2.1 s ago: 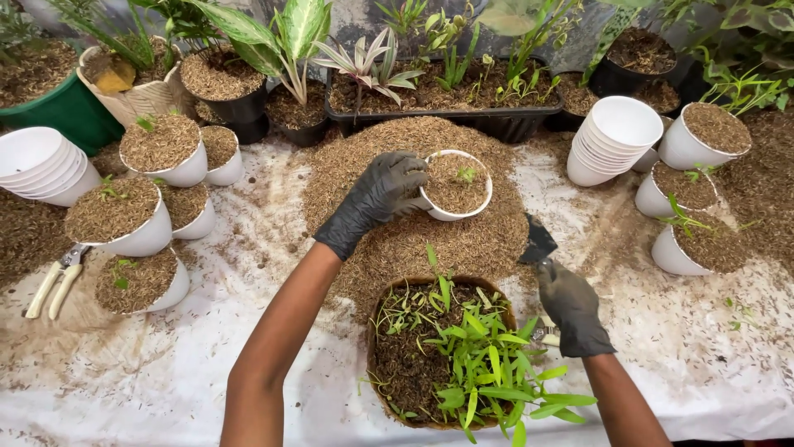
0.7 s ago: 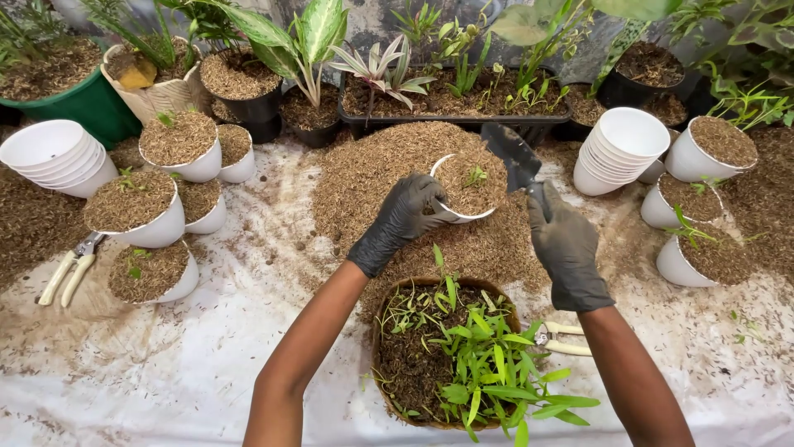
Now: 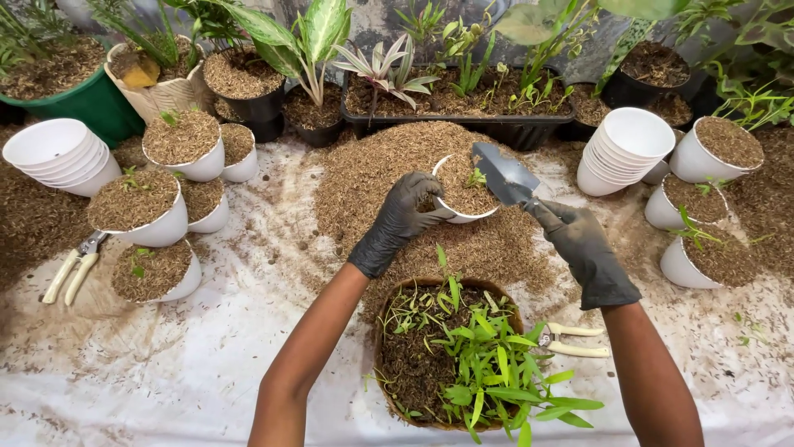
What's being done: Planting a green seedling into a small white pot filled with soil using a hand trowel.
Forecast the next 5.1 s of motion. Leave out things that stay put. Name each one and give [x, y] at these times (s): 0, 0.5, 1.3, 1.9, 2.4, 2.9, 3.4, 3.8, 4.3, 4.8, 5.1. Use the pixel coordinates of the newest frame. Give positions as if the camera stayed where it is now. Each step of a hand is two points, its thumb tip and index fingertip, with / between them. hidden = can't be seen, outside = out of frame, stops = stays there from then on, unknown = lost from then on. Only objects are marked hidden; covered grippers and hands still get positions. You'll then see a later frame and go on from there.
dark metal hand trowel: [514, 186] [503, 188] [512, 204] [521, 192] [509, 194] [515, 198] stops
left hand: [455, 214]/[441, 196] [456, 213]/[443, 194] [466, 221]/[447, 201] [469, 225]/[464, 160] [462, 232]/[469, 161] [454, 216]/[459, 155] [443, 211]/[442, 190] [432, 200]/[431, 192] [420, 287]/[427, 273] [446, 197]/[444, 170] [444, 207]/[441, 185]
right hand: [529, 207]/[534, 205] [524, 208]/[528, 206] [529, 225]/[532, 226] [539, 209]/[542, 213] [523, 213]/[529, 215] [528, 223]/[531, 221] [531, 223]/[533, 222] [528, 226]/[530, 226] [529, 226]/[531, 229] [535, 221]/[537, 222] [530, 224]/[534, 223]

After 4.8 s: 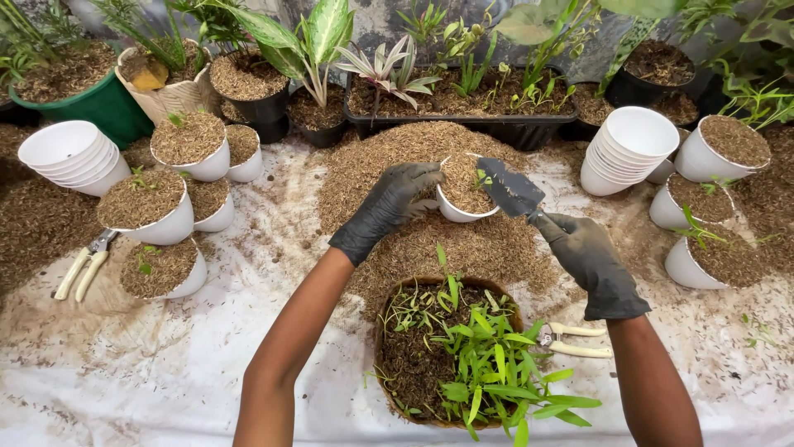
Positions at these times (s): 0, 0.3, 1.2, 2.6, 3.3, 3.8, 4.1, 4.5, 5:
dark metal hand trowel: [520, 199] [515, 198] [558, 199] [550, 179] [515, 199] [513, 180] [507, 178] [527, 204] [514, 237]
left hand: [446, 196]/[444, 169] [445, 206]/[442, 184] [457, 223]/[458, 163] [455, 218]/[446, 210] stops
right hand: [534, 219]/[537, 221] [529, 222]/[535, 222] [565, 221]/[575, 220] [559, 196]/[557, 199] [530, 225]/[536, 218] [536, 200]/[539, 197] [529, 193]/[534, 186] [546, 225]/[551, 222] [543, 262]/[540, 263]

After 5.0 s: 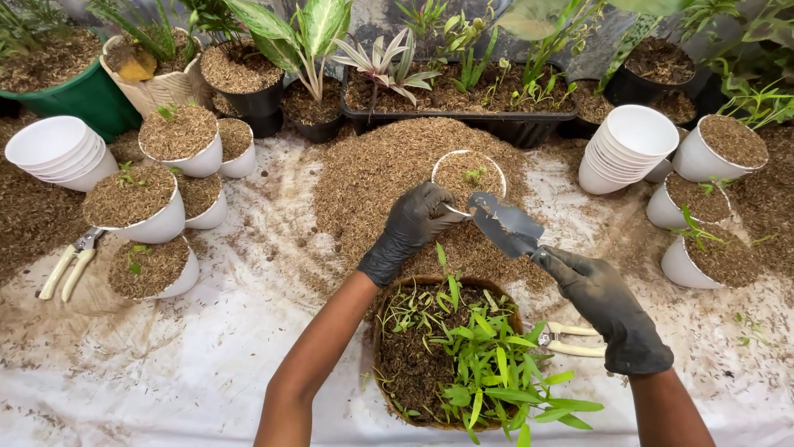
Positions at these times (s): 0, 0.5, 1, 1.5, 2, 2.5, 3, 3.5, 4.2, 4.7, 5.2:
dark metal hand trowel: [516, 235] [547, 211] [595, 190] [562, 189] [569, 186] [543, 188] [549, 194] [545, 183] [539, 189] [551, 191] [547, 191]
left hand: [460, 214]/[448, 204] [469, 223]/[463, 210] [460, 218]/[464, 208] [464, 220]/[468, 205] [461, 210]/[460, 196] [459, 216]/[456, 205] [456, 215]/[454, 202] [450, 220]/[449, 203] [455, 219]/[456, 209] stops
right hand: [547, 261]/[542, 262] [575, 243]/[548, 254] [507, 192]/[519, 182] [488, 174]/[479, 181] [492, 175]/[501, 174] [463, 183]/[473, 182] [472, 190]/[478, 188] [475, 180]/[472, 189] [471, 181]/[473, 183] [483, 179]/[490, 180] [478, 179]/[485, 183]

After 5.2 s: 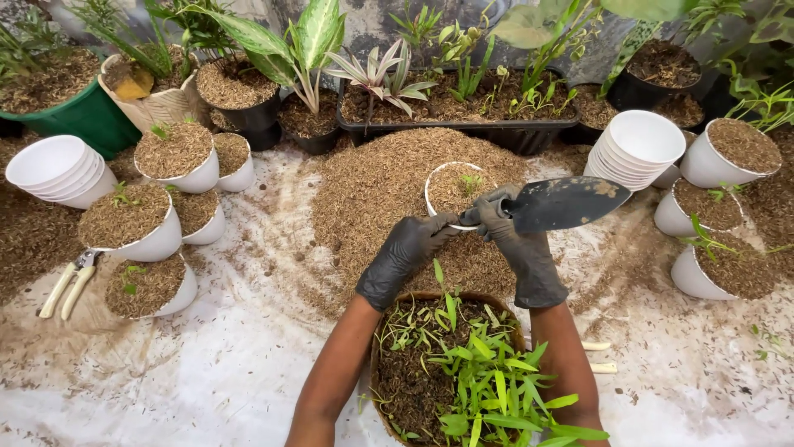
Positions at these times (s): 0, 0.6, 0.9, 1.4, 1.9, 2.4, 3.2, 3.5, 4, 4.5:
dark metal hand trowel: [550, 206] [568, 203] [565, 204] [563, 210] [555, 212] [570, 204] [567, 208] [582, 206] [578, 203] [588, 208]
right hand: [478, 194]/[485, 198] [491, 193]/[496, 195] [488, 194]/[493, 196] [488, 197]/[491, 197] [483, 198]/[488, 196] [491, 187]/[495, 184] [493, 202]/[494, 195] [503, 193]/[508, 191] [507, 182]/[514, 181] [512, 179]/[514, 182]

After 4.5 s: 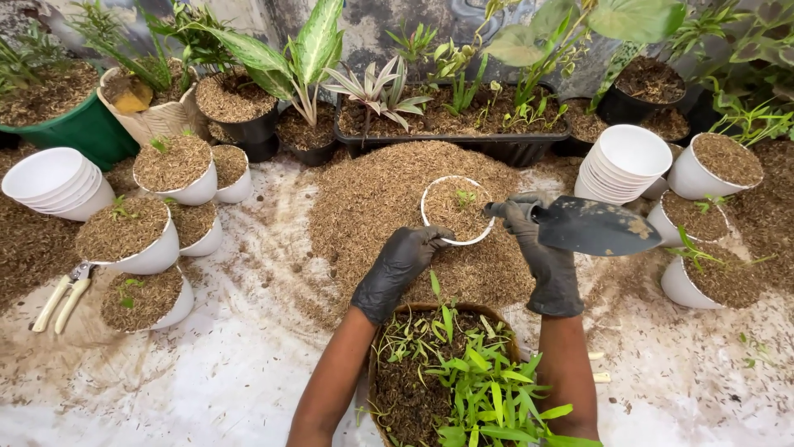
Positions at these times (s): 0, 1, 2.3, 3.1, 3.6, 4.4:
dark metal hand trowel: [576, 223] [553, 219] [545, 227] [551, 222] [563, 226] [562, 232]
left hand: [448, 244]/[453, 239] [447, 244]/[453, 241] [446, 249]/[446, 236] [438, 252]/[435, 241] [446, 252]/[447, 237] [446, 258]/[445, 241]
right hand: [502, 195]/[504, 198] [478, 214]/[485, 210] [465, 211]/[470, 210] [477, 214]/[484, 213] [480, 207]/[490, 205] [480, 220]/[489, 214]

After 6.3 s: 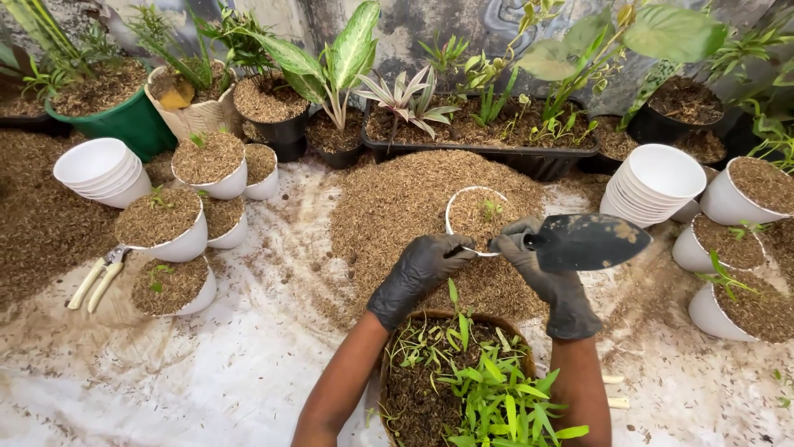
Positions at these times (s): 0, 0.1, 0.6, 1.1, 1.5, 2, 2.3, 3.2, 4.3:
dark metal hand trowel: [572, 242] [573, 234] [590, 244] [594, 240] [586, 243] [586, 233] [597, 241] [595, 241] [601, 233]
right hand: [500, 234]/[505, 228] [496, 230]/[503, 226] [509, 214]/[516, 214] [509, 218]/[516, 222] [512, 219]/[516, 220] [508, 215]/[515, 218] [517, 212]/[524, 216] [510, 216]/[512, 223] [521, 206]/[524, 214]

